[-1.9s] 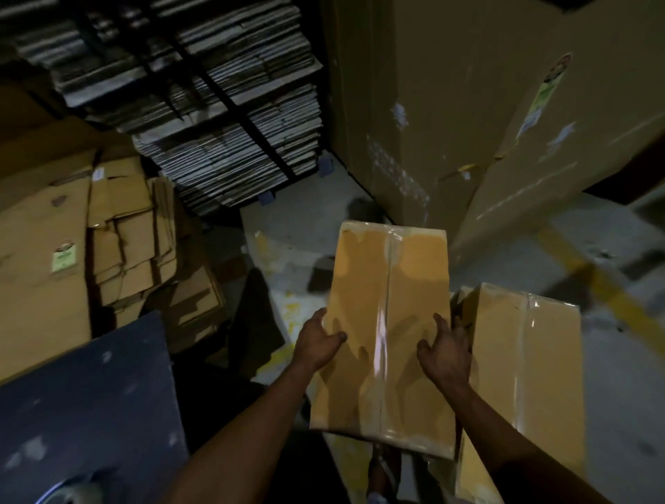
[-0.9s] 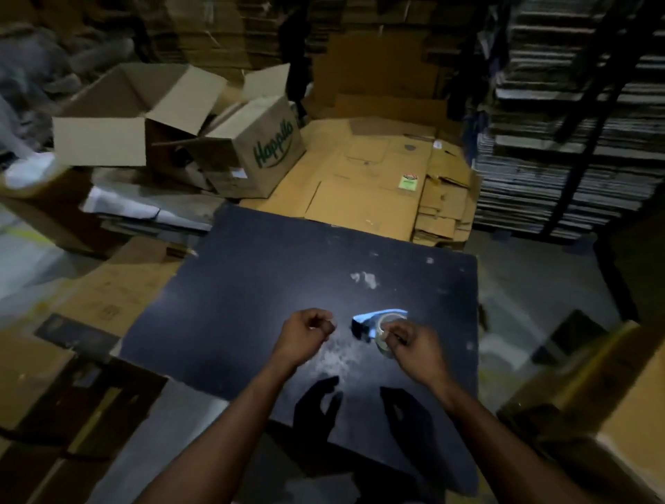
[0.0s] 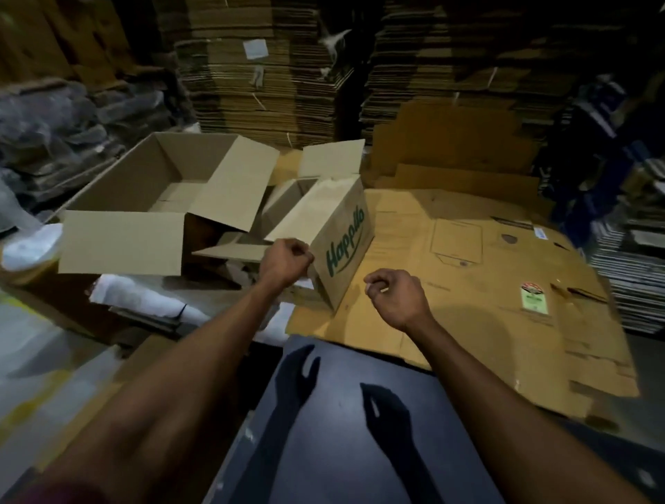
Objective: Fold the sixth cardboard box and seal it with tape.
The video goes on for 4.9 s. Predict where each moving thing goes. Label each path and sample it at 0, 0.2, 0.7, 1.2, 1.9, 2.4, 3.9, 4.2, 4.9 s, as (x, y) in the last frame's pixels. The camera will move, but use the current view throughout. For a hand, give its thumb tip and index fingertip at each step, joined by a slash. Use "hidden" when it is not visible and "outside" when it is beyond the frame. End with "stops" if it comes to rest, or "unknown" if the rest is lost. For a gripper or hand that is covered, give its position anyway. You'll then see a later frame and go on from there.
Happilo cardboard box: (312, 234) (314, 240) (322, 242) (324, 241) (424, 368) outside outside outside outside
left hand: (311, 257)/(310, 257) (308, 222)/(292, 217) (300, 230)/(279, 236) (310, 195)/(307, 186) (399, 423)/(387, 407) outside outside outside outside
right hand: (374, 287)/(364, 287) (351, 272)/(346, 269) (335, 262)/(331, 258) (377, 243)/(371, 237) (561, 372)/(556, 318) outside outside outside outside

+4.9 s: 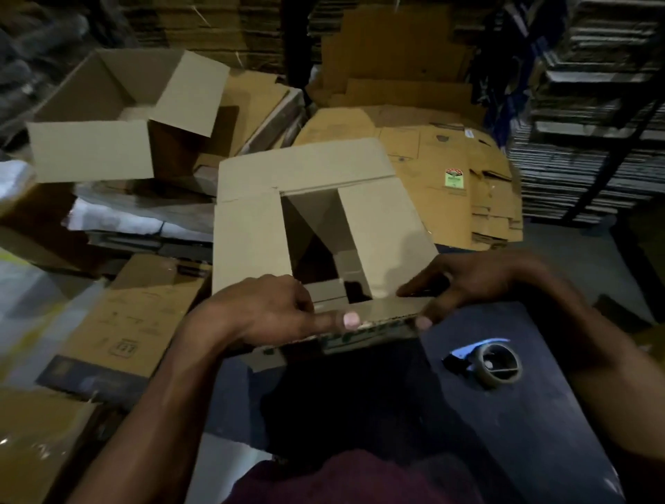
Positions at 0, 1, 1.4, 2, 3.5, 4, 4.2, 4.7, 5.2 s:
Happilo cardboard box: (320, 265) (304, 266) (290, 268) (298, 287) (316, 282) (328, 283) (318, 284) (355, 304) (351, 300)
blue tape dispenser with tape roll: (490, 361) (490, 361) (490, 361) (490, 361) (479, 375) (454, 214) (376, 205) (283, 240) (285, 246)
left hand: (362, 324)/(313, 331) (237, 200)/(219, 183) (157, 149)/(205, 169) (245, 311)/(237, 268) (386, 288)/(359, 244) (266, 248)/(249, 216) (268, 253)/(253, 223) (279, 272)/(273, 237) (257, 227)/(277, 245)
right hand: (420, 328)/(399, 303) (339, 262)/(340, 252) (335, 259)/(357, 221) (389, 221)/(408, 221) (486, 360)/(484, 358) (466, 224)/(470, 192) (389, 214)/(387, 174) (309, 262)/(289, 202) (308, 273)/(287, 209)

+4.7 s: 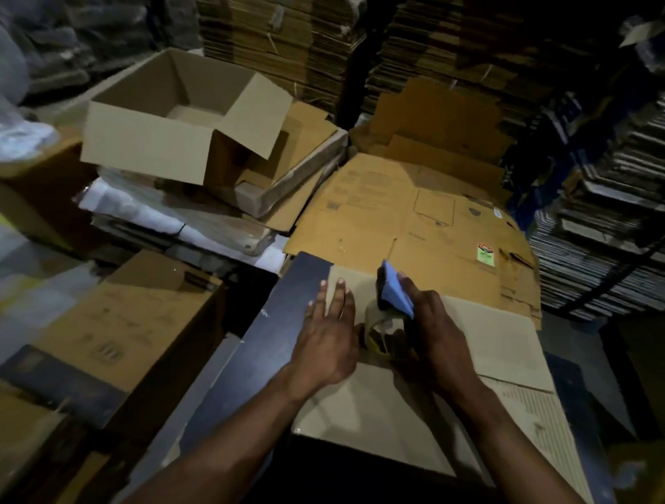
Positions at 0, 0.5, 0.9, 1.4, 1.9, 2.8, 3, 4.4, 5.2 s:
Happilo cardboard box: (426, 385) (434, 385) (434, 385) (434, 385) (434, 385) (434, 385) (434, 385) (397, 371) (420, 376)
blue tape dispenser with tape roll: (392, 312) (388, 333) (385, 339) (421, 354) (465, 334) (371, 330) (361, 328) (263, 312) (374, 340)
left hand: (351, 331)/(345, 290) (351, 284)/(365, 307) (348, 288)/(355, 302) (296, 293)/(297, 314) (305, 277)/(308, 297) (286, 304)/(286, 323) (293, 317)/(294, 337) (286, 329)/(306, 309) (359, 383)/(339, 305)
right hand: (397, 334)/(405, 274) (392, 344)/(396, 278) (392, 337)/(387, 277) (417, 347)/(384, 304) (431, 330)/(397, 283) (372, 339)/(345, 310) (368, 343)/(342, 312) (339, 359)/(321, 325) (434, 360)/(393, 342)

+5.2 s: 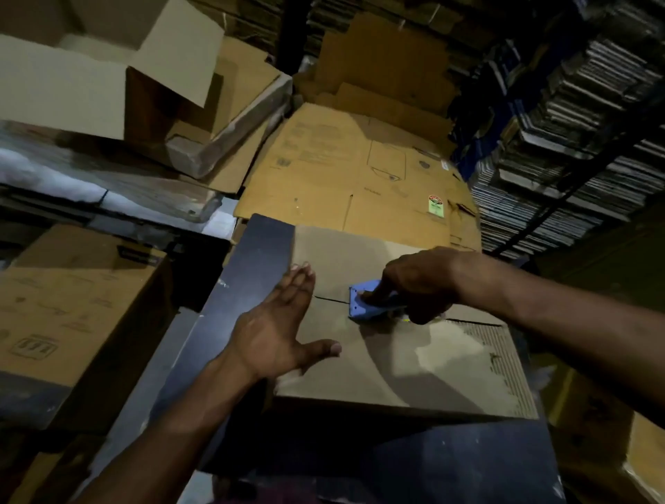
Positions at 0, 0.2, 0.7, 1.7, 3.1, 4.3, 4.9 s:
Happilo cardboard box: (395, 327) (402, 330) (369, 342) (366, 352) (375, 295) (372, 281) (373, 284)
blue tape dispenser with tape roll: (376, 301) (393, 306) (381, 316) (499, 396) (540, 381) (531, 423) (477, 430)
left hand: (339, 343)/(309, 267) (358, 332)/(325, 271) (310, 333)/(307, 262) (389, 388)/(369, 301) (422, 362)/(412, 284) (421, 369)/(426, 299) (426, 365)/(426, 302)
right hand: (411, 311)/(368, 298) (379, 305)/(378, 289) (355, 309)/(339, 298) (452, 379)/(425, 349) (460, 351)/(467, 344) (470, 396)/(469, 385) (449, 415)/(426, 401)

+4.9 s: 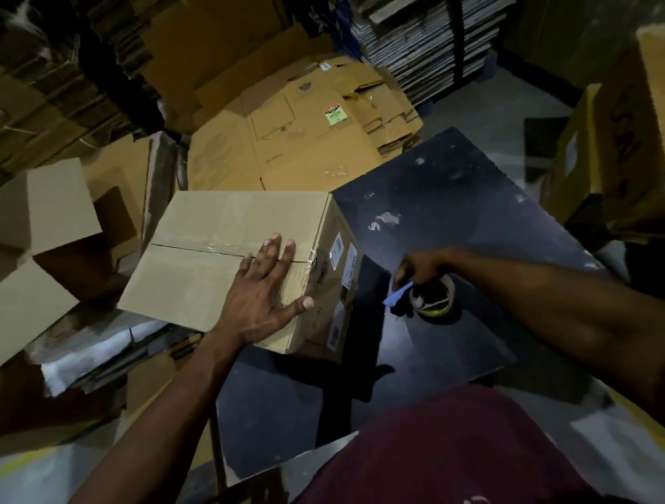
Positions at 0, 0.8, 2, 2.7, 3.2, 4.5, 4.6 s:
Happilo cardboard box: (244, 265) (242, 265) (242, 265) (230, 273) (258, 249) (248, 265) (249, 269)
blue tape dispenser with tape roll: (424, 295) (406, 294) (406, 294) (406, 294) (406, 294) (425, 291) (425, 290)
left hand: (309, 295)/(290, 241) (295, 236)/(293, 207) (298, 243)/(306, 218) (259, 308)/(218, 295) (221, 279)/(204, 258) (347, 321)/(304, 288) (357, 321)/(314, 289)
right hand: (424, 292)/(400, 296) (334, 231)/(334, 218) (339, 232)/(342, 222) (298, 209)/(307, 191) (296, 269)/(332, 232) (428, 286)/(415, 269) (427, 284)/(416, 275)

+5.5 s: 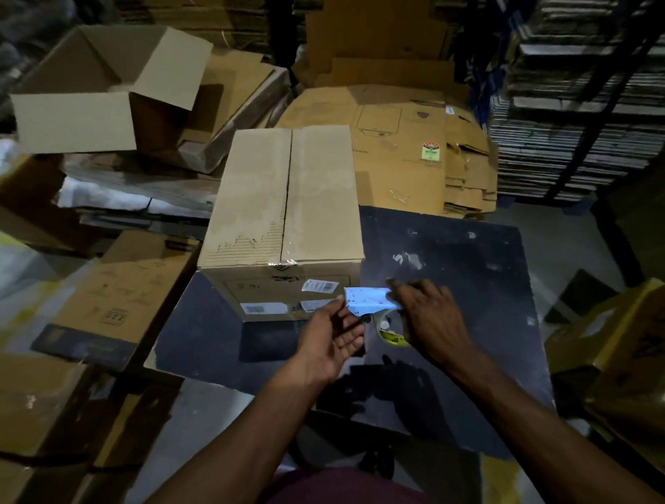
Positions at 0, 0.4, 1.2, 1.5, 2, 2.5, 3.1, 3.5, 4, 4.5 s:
blue tape dispenser with tape roll: (382, 312) (285, 278) (206, 254) (196, 254) (196, 253) (191, 255) (204, 255) (219, 252) (279, 253) (354, 250)
left hand: (343, 303)/(353, 311) (257, 275)/(267, 280) (177, 262)/(173, 279) (179, 266)/(178, 283) (192, 264)/(192, 282) (204, 266)/(203, 286) (236, 311)/(224, 249) (234, 302)/(229, 249) (268, 298)/(261, 249) (282, 297)/(277, 254)
right hand: (406, 316)/(396, 287) (328, 286)/(293, 257) (263, 256)/(233, 239) (256, 252)/(228, 239) (254, 256)/(229, 243) (250, 259)/(226, 249) (229, 256)/(247, 244) (258, 254)/(275, 248) (292, 255)/(303, 241) (359, 251)/(379, 246)

